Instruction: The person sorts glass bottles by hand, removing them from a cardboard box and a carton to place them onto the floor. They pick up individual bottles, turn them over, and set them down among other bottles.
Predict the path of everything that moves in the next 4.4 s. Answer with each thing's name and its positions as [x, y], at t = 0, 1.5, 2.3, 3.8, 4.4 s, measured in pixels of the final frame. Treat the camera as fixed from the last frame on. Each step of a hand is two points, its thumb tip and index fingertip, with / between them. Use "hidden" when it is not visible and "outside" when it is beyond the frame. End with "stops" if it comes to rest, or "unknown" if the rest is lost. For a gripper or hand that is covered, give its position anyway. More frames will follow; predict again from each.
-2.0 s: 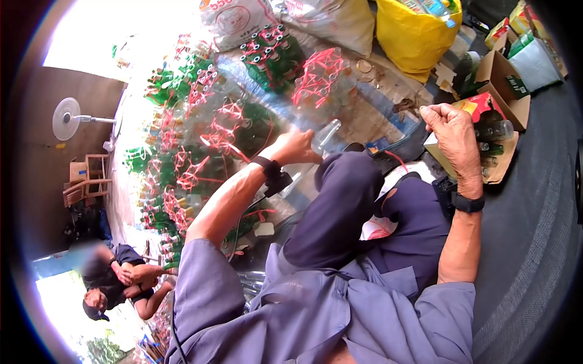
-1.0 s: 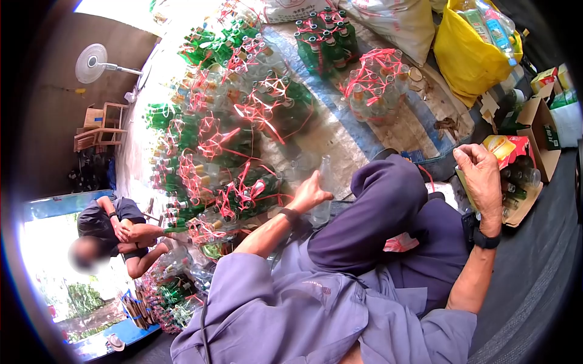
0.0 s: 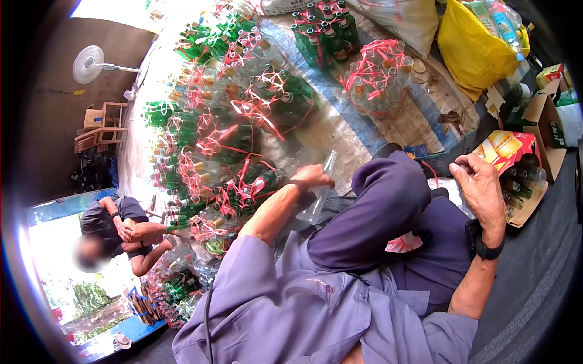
clear glass bottle: [319, 187] [337, 171] [323, 142] [318, 141] [318, 141]
left hand: [330, 185]/[324, 181] [338, 172]/[335, 160] [321, 140]/[316, 132] [476, 188]/[487, 172] [501, 194]/[504, 187]
right hand: [454, 164]/[459, 161] [444, 176]/[452, 171] [439, 179]/[447, 171] [442, 179]/[451, 175] [531, 170]/[530, 173]

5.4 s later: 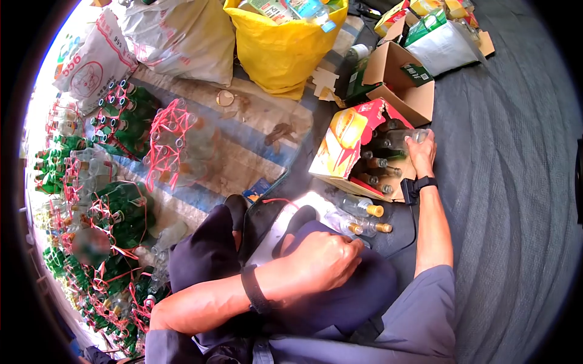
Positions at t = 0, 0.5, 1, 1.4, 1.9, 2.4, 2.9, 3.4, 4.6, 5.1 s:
wide clear glass bottle: [407, 138] [439, 156] [398, 189] [369, 187] [318, 178] [184, 236] [151, 272] [181, 298] [173, 290] [170, 287]
left hand: [356, 259]/[346, 255] [357, 248]/[354, 236] [307, 192]/[307, 162] [267, 197]/[262, 171] [263, 190]/[251, 170] [174, 227]/[157, 207] [145, 275]/[132, 269] [178, 304]/[170, 300] [174, 298]/[166, 297] [158, 288]/[147, 285]
right hand: [407, 136]/[428, 128] [444, 161]/[473, 142] [441, 199]/[455, 165] [431, 189]/[423, 166] [375, 165]/[358, 164] [312, 202]/[310, 197] [297, 211]/[299, 205] [295, 208]/[296, 204] stops

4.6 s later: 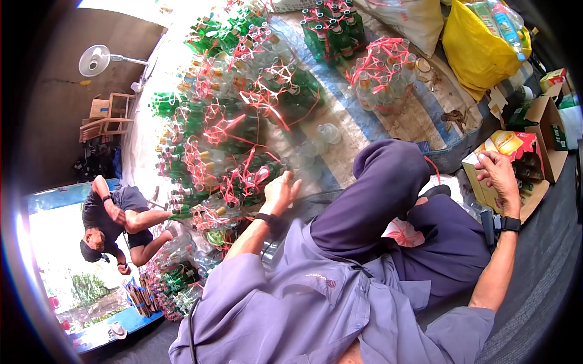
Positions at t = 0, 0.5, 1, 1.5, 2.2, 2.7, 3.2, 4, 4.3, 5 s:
left hand: [299, 180]/[291, 175] [291, 163]/[282, 155] [290, 158]/[285, 150] [287, 164]/[279, 152] [300, 158]/[296, 142] [305, 154]/[298, 139] [380, 126]/[383, 100] [504, 178]/[504, 169] [515, 174]/[513, 166] [522, 154]/[519, 145]
right hand: [481, 152]/[477, 153] [481, 152]/[478, 154] [480, 153]/[477, 153] [482, 152]/[478, 154] [483, 154]/[480, 157] [483, 154]/[480, 157] [482, 155]/[479, 158] [520, 174]/[515, 181] [516, 179]/[519, 186] [508, 185]/[510, 188]

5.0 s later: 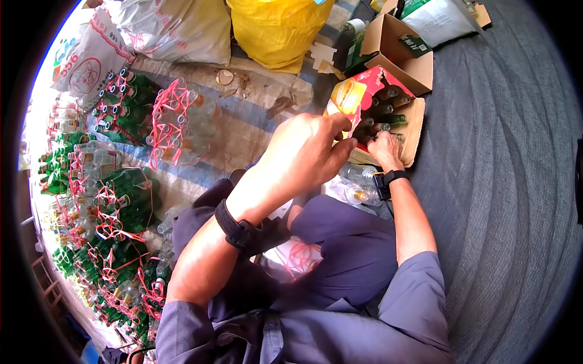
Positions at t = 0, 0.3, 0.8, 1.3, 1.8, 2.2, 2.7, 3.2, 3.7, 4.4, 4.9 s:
clear bottle with yellow label and gold neck: [375, 139] [379, 138] [396, 134] [385, 133] [344, 133] [362, 134] [357, 132] [299, 186] [234, 207] [167, 262] [185, 264]
left hand: [348, 142]/[341, 130] [349, 144]/[342, 131] [352, 150]/[344, 137] [344, 162]/[344, 111] [357, 162]/[315, 146] [330, 115]/[327, 132] [257, 77]/[266, 93] [237, 74]/[240, 72] [178, 156]/[174, 119] [170, 257]/[153, 254] [188, 262]/[178, 260]
right hand: [372, 139]/[377, 139] [383, 132]/[391, 132] [424, 120]/[432, 131] [457, 116]/[449, 122] [356, 110]/[342, 113] [362, 100]/[336, 120] [359, 98]/[320, 128] [301, 177]/[295, 170] [239, 224]/[238, 165] [233, 179]/[230, 147] [246, 170]/[250, 156]

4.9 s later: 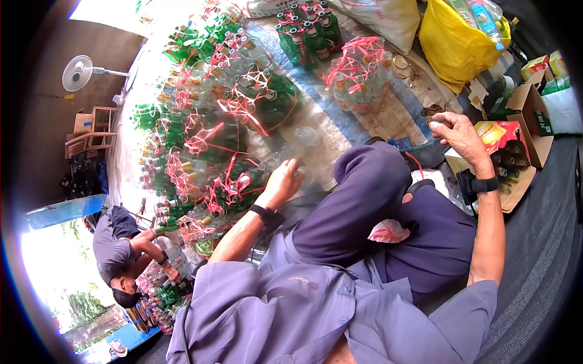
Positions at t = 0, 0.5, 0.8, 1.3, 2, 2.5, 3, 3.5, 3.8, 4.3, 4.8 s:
clear bottle with yellow label and gold neck: hidden hidden hidden hidden hidden [498, 190] [497, 188] [507, 185] [524, 180] [513, 152] [474, 152]
left hand: [303, 174]/[296, 166] [291, 172]/[287, 163] [291, 173]/[286, 164] [285, 169]/[277, 159] [499, 185]/[503, 174] [479, 170]/[478, 161] [485, 173]/[486, 164] [493, 180]/[490, 172] [493, 180]/[489, 170] [495, 171]/[509, 126] [487, 158]/[472, 125]
right hand: [432, 122]/[432, 119] [431, 127]/[431, 124] [432, 129]/[432, 125] [444, 128]/[442, 130] [508, 152]/[508, 153] [495, 185]/[502, 190] [498, 188]/[500, 190] [520, 183]/[521, 192] [543, 179]/[543, 191] [545, 155]/[544, 167] [493, 127]/[489, 140]

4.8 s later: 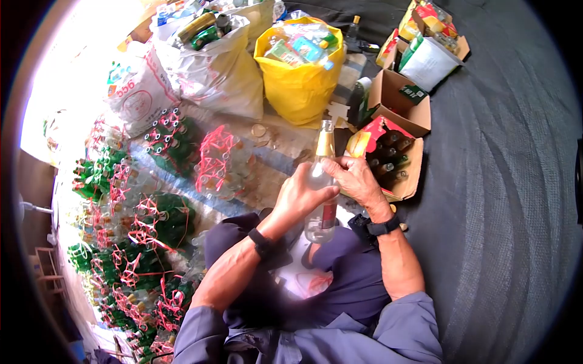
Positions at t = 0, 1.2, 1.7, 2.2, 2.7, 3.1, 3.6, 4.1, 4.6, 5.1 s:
clear bottle with yellow label and gold neck: [322, 189] [351, 188] [338, 201] [315, 209] [290, 202] [243, 191] [211, 236] [217, 254] [212, 253] [211, 252]
left hand: [335, 188]/[312, 166] [307, 155]/[305, 157] [305, 150]/[296, 151] [289, 141]/[284, 141] [278, 137]/[268, 134] [242, 176]/[221, 161] [213, 231]/[197, 230] [216, 252]/[205, 252] [214, 257]/[206, 251] [202, 253]/[193, 245]
right hand: [326, 159]/[334, 168] [328, 161]/[318, 166] [323, 153]/[307, 165] [303, 175]/[299, 179] [286, 175]/[284, 180] [269, 179]/[268, 162] [286, 174]/[287, 170] [287, 185]/[289, 183] [287, 189]/[291, 187] [303, 177]/[305, 178]

